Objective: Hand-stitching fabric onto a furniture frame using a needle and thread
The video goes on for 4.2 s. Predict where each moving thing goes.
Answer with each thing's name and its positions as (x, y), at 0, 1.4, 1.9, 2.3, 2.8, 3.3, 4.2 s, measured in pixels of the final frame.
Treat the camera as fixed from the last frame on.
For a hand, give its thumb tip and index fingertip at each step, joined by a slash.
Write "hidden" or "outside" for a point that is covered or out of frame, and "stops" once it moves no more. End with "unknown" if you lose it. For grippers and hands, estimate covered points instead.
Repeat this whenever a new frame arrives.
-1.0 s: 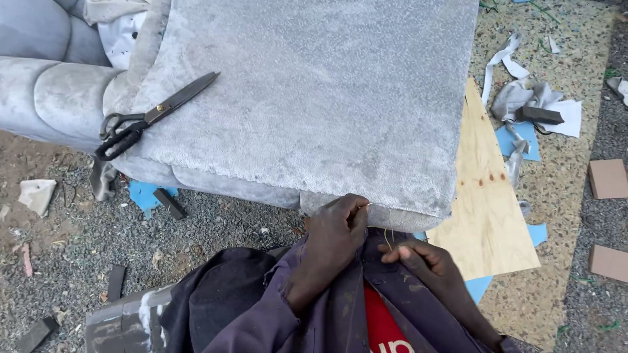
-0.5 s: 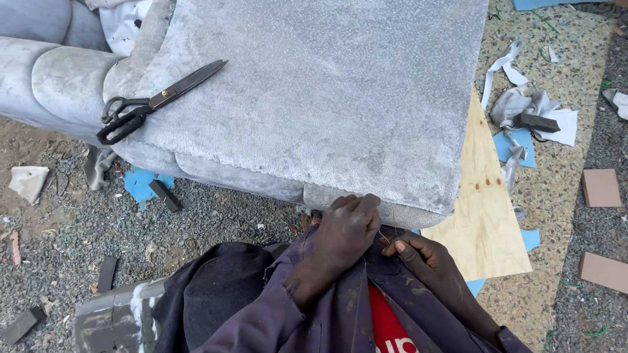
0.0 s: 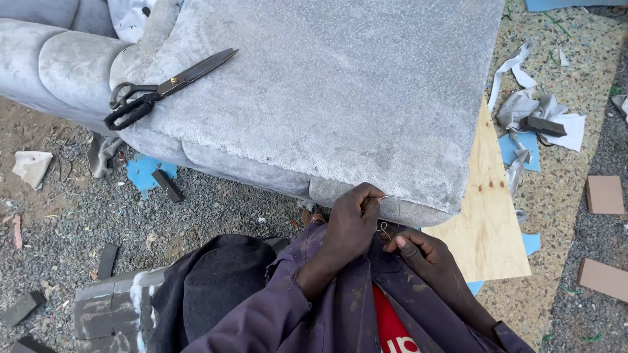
needle with tan thread: (384, 230) (399, 224) (421, 206) (405, 215) (387, 225) (372, 233) (385, 248)
left hand: (373, 202)/(384, 199) (405, 198)/(396, 201) (390, 195)/(389, 195) (412, 200)/(414, 199) (417, 225)/(439, 223) (341, 224)/(353, 231) (381, 212)/(382, 211)
right hand: (398, 237)/(387, 251) (390, 258)/(384, 252) (439, 184)/(436, 200) (421, 211)/(430, 215) (461, 229)/(451, 247) (402, 222)/(388, 223) (390, 252)/(388, 261)

